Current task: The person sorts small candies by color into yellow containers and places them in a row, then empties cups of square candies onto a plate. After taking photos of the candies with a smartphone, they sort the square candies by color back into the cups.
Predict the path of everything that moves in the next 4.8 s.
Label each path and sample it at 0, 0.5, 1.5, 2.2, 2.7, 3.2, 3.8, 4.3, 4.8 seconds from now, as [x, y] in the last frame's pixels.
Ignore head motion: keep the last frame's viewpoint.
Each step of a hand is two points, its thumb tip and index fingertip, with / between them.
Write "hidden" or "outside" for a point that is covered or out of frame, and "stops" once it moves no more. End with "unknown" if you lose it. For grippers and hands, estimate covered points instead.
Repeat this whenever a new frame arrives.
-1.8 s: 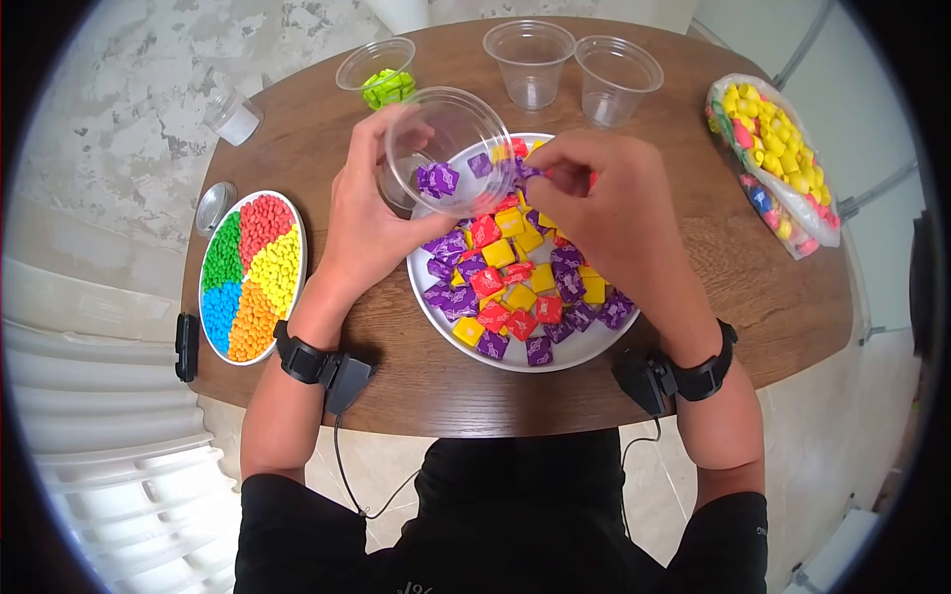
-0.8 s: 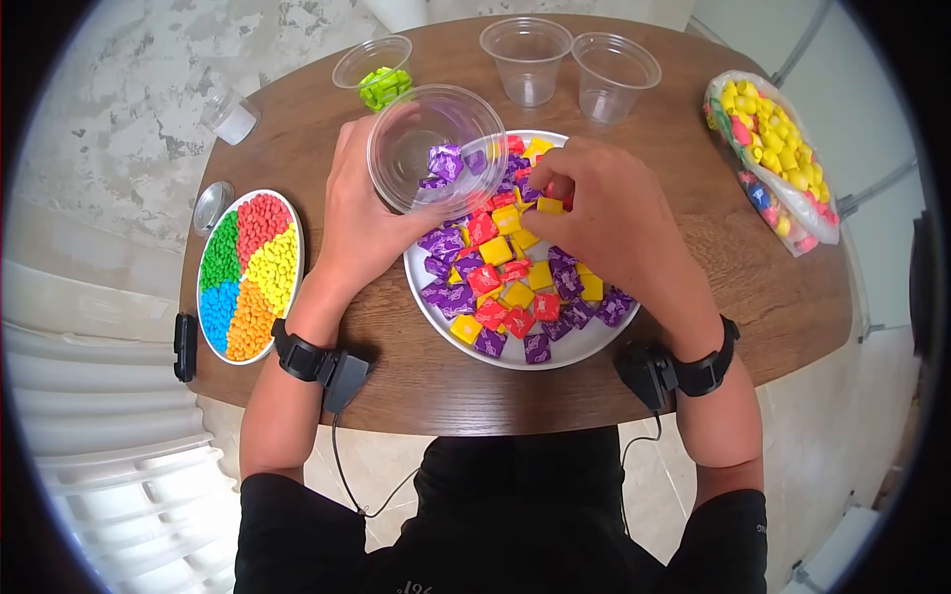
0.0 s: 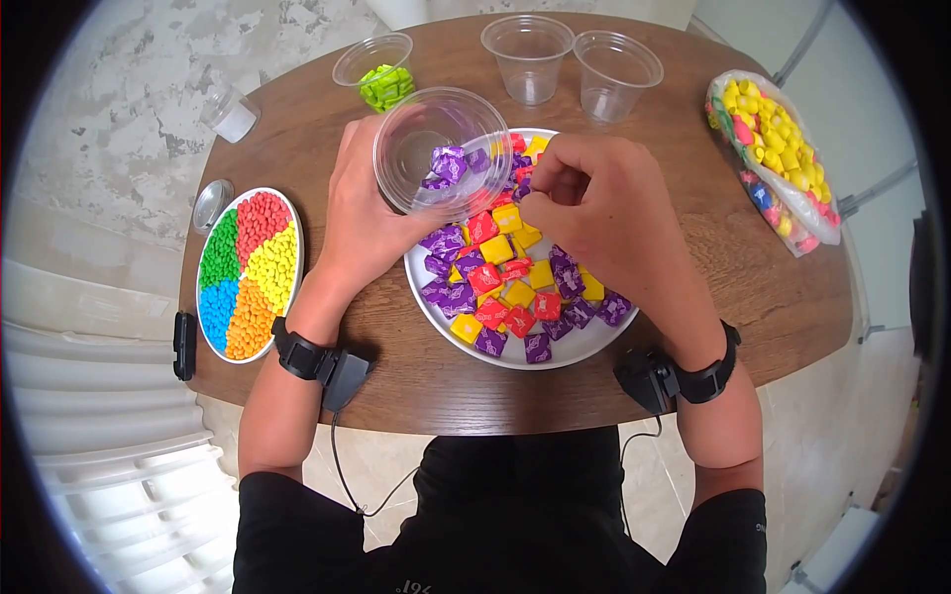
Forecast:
clear plastic cup of purple candies: [443, 154] [453, 163] hidden hidden [448, 158] [448, 159] [450, 160] [446, 157] [356, 110]
right hand: [538, 203]/[556, 194] [514, 200]/[532, 189] [539, 199]/[542, 182] [530, 213]/[536, 200] [536, 169]/[546, 165] [522, 191]/[540, 178] [528, 180]/[538, 164] [547, 139]/[553, 143] [501, 124]/[501, 120]

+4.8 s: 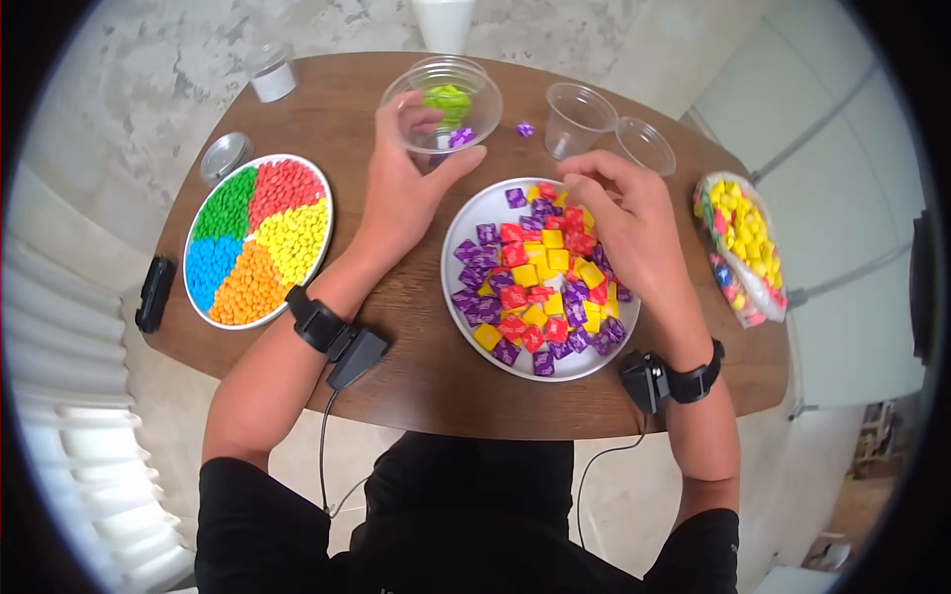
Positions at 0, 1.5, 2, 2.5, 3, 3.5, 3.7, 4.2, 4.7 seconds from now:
clear plastic cup of purple candies: [443, 119] [494, 157] [487, 148] [470, 136] [457, 133] [466, 131] [484, 140] [485, 156] [472, 148]
purple wrapped square candy: [525, 129] [770, 218] hidden hidden hidden hidden hidden hidden hidden
left hand: [479, 156]/[418, 95] [491, 201]/[469, 110] [500, 201]/[462, 110] [492, 183]/[437, 107] [487, 173]/[424, 110] [496, 170]/[446, 119] [500, 188]/[460, 128] [503, 205]/[464, 131] [489, 195]/[454, 115]
right hand: [572, 178]/[565, 173] [724, 218]/[735, 220] [590, 172]/[587, 167] [553, 205]/[546, 181] [542, 224]/[538, 191] [540, 224]/[538, 198] [557, 218]/[545, 194] [568, 218]/[554, 198] [548, 218]/[555, 214]

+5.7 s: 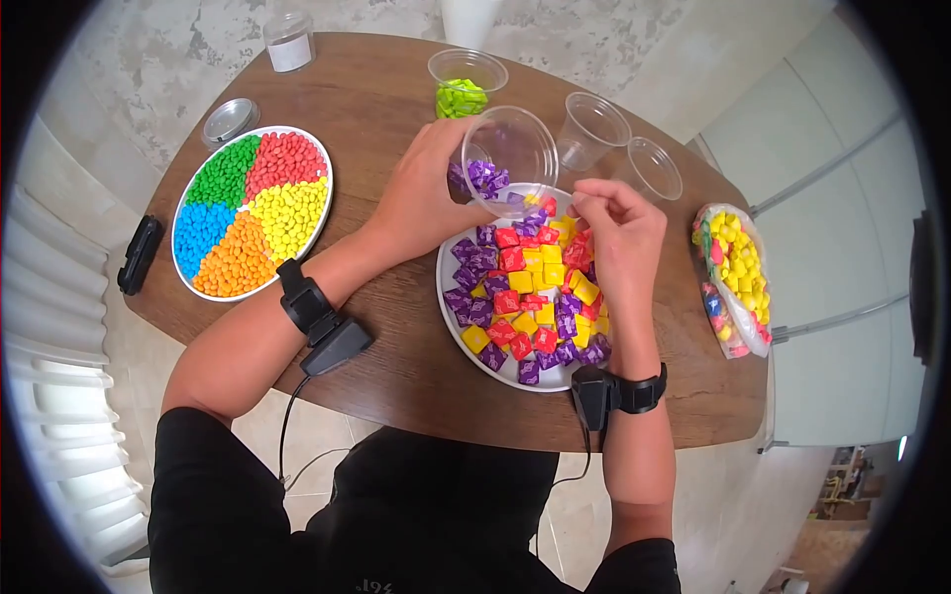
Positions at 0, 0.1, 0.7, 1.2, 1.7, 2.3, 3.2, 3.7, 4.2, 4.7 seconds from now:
clear plastic cup of purple candies: [502, 160] [500, 157] [495, 136] [503, 147] [518, 173] [494, 150] [506, 173] [481, 141] [486, 149] [492, 157]
purple wrapped square candy: hidden hidden [518, 203] [518, 203] [518, 203] [518, 203] [518, 203] [518, 203] [526, 205] [551, 170]
left hand: [497, 206]/[487, 121] [498, 203]/[485, 119] [507, 180]/[478, 101] [505, 190]/[493, 108] [507, 214]/[519, 130] [497, 194]/[490, 114] [499, 213]/[511, 130] [492, 187]/[471, 110] unknown
right hand: [579, 197]/[572, 187] [576, 200]/[571, 188] [543, 218]/[546, 210] [567, 210]/[571, 213] [588, 193]/[584, 180] [529, 247]/[527, 230] [567, 209]/[568, 179] [512, 244]/[515, 222] [518, 234]/[530, 219] [546, 208]/[559, 186]

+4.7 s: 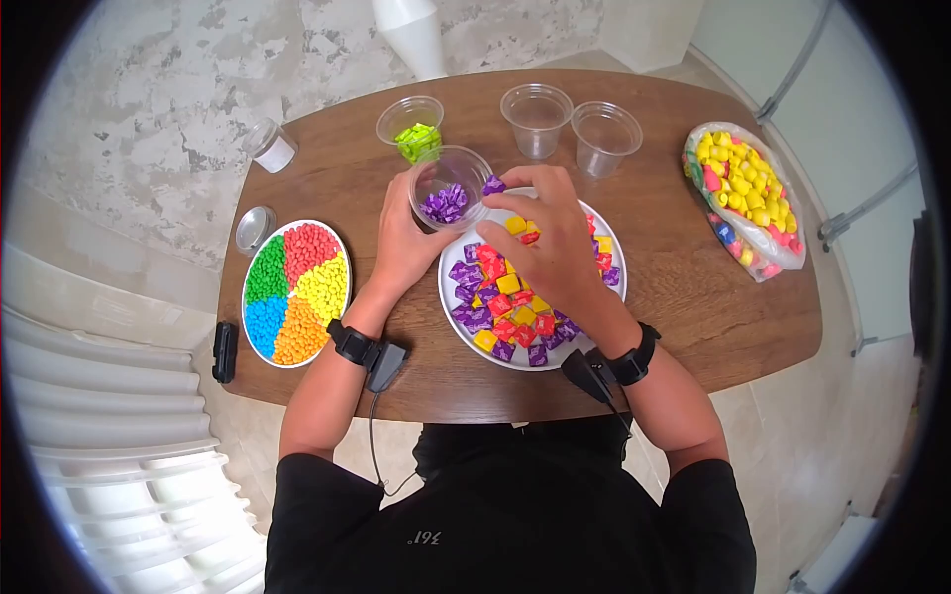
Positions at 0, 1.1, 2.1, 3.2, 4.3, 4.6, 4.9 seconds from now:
right hand: [486, 228]/[495, 202] [478, 243]/[475, 200] [475, 274]/[480, 267] [473, 257]/[487, 250] [490, 229]/[504, 231] [490, 225]/[504, 229] [482, 231]/[489, 224]

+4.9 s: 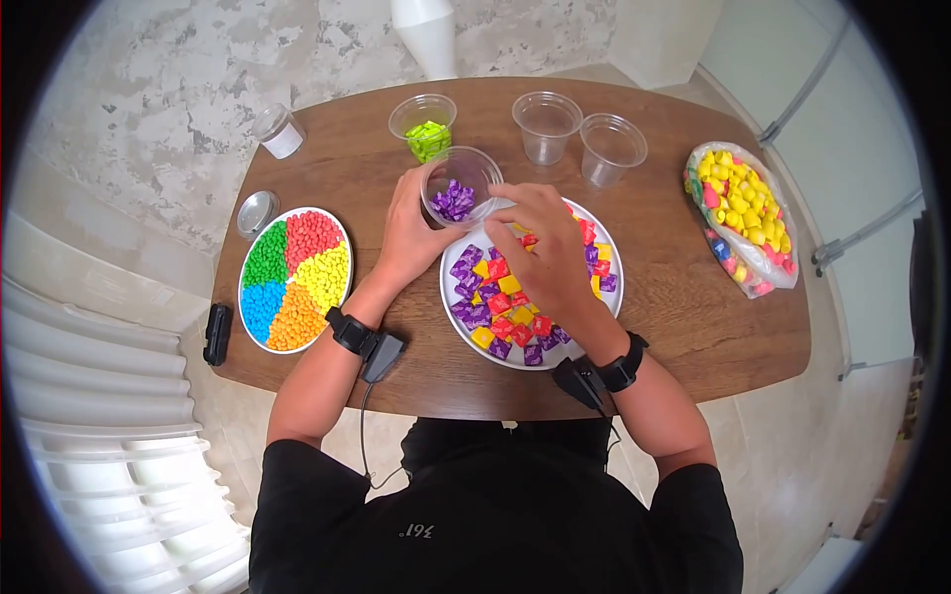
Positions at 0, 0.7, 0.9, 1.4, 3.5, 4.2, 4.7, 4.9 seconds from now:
right hand: [490, 228]/[496, 223] [473, 278]/[467, 266] [478, 274]/[473, 263] [481, 258]/[495, 260] [504, 234]/[508, 226] [497, 232]/[494, 222] [490, 237]/[488, 223] [491, 238]/[490, 234]

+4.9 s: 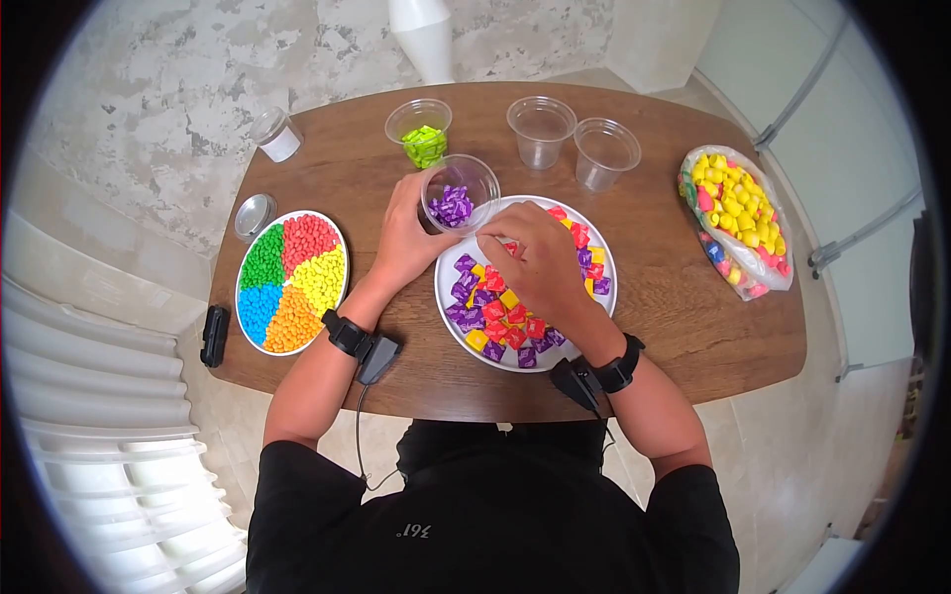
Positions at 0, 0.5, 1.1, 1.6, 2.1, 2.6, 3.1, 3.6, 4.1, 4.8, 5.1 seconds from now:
right hand: [486, 241]/[485, 237] [466, 285]/[464, 273] [462, 294]/[461, 278] [460, 284]/[465, 269] [461, 287]/[470, 274] [462, 290]/[464, 273] [459, 286]/[465, 269] [457, 286]/[466, 276] [463, 274]/[463, 261] [487, 243]/[494, 237] [507, 223]/[510, 216]

